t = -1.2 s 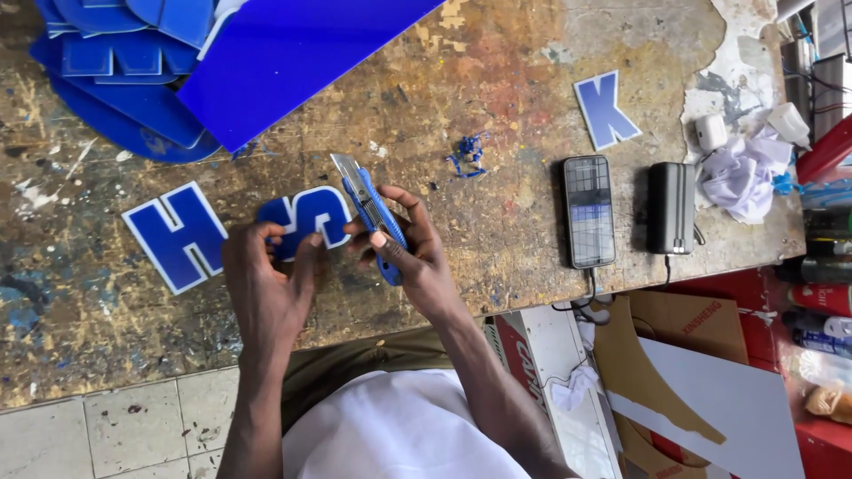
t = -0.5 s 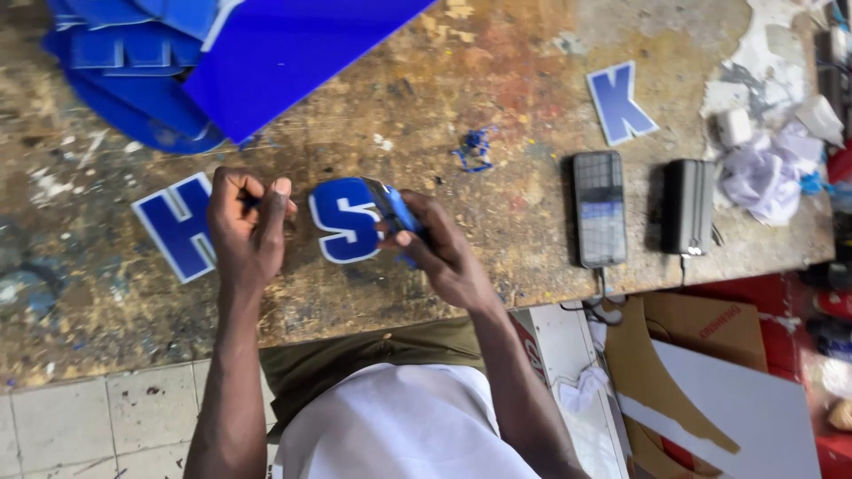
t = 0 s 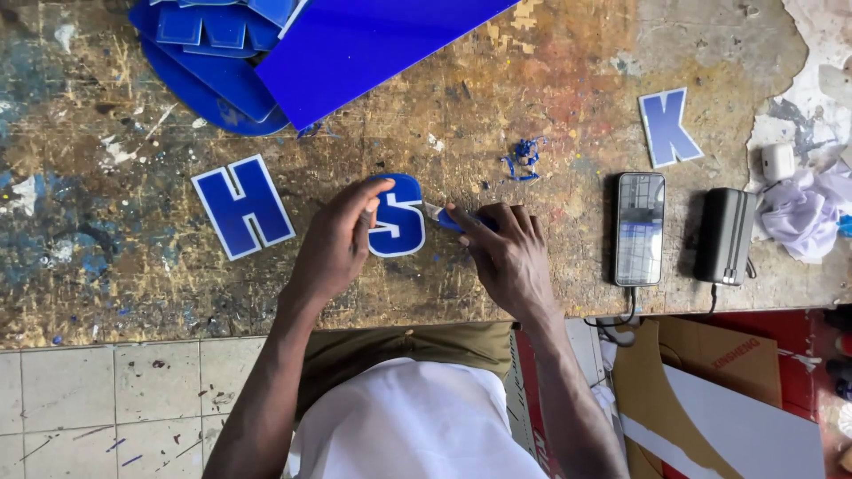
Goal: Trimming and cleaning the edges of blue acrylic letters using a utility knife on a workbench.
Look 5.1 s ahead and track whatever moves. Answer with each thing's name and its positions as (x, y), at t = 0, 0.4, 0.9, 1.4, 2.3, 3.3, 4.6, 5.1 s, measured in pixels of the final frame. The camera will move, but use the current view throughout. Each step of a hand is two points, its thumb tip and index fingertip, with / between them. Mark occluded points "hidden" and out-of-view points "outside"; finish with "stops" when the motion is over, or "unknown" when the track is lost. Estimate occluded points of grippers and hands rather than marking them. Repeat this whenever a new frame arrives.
blue utility knife: (455, 220) (458, 219) (458, 218) (457, 212) (448, 231) (414, 209) (538, 213) (554, 214)
left hand: (370, 211)/(392, 182) (405, 212)/(420, 192) (402, 215)/(420, 203) (405, 217)/(424, 193) (414, 181)/(414, 183) (353, 192)/(359, 194) (465, 231)/(481, 228) (490, 167)/(523, 150)
right hand: (464, 241)/(450, 211) (460, 240)/(445, 214) (456, 237)/(442, 208) (460, 230)/(449, 199) (448, 248)/(454, 202) (399, 234)/(409, 177) (522, 200)/(546, 168) (541, 200)/(571, 170)

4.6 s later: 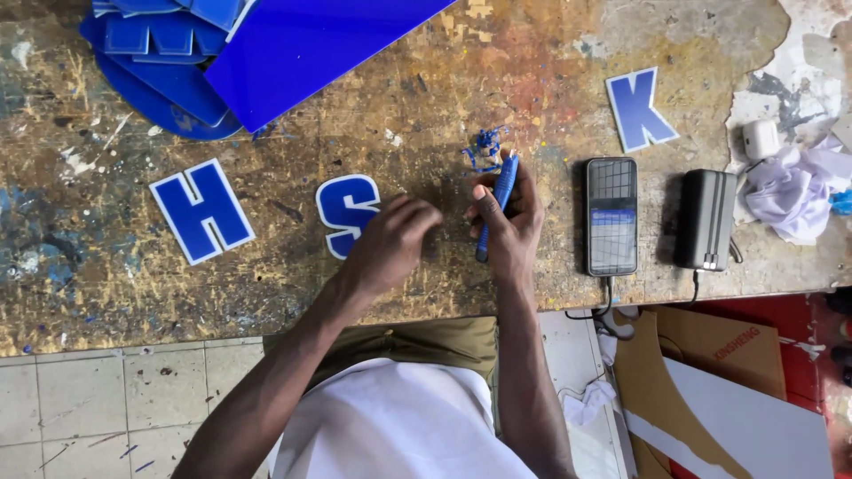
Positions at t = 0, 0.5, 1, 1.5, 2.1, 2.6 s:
blue utility knife: (498, 202) (514, 203) (510, 203) (507, 203) (492, 199) (452, 209)
small clump of blue film scraps: (481, 158) (481, 158) (460, 156) (461, 149) (456, 141) (388, 165)
left hand: (429, 225)/(445, 221) (449, 158)/(478, 139) (442, 143)/(460, 136) (447, 142)/(453, 138) (424, 165)/(450, 138) (355, 181)/(359, 160)
right hand: (480, 189)/(505, 156) (498, 189)/(529, 157) (495, 188)/(524, 156) (492, 191)/(521, 159) (470, 185)/(496, 145) (427, 209)/(453, 173)

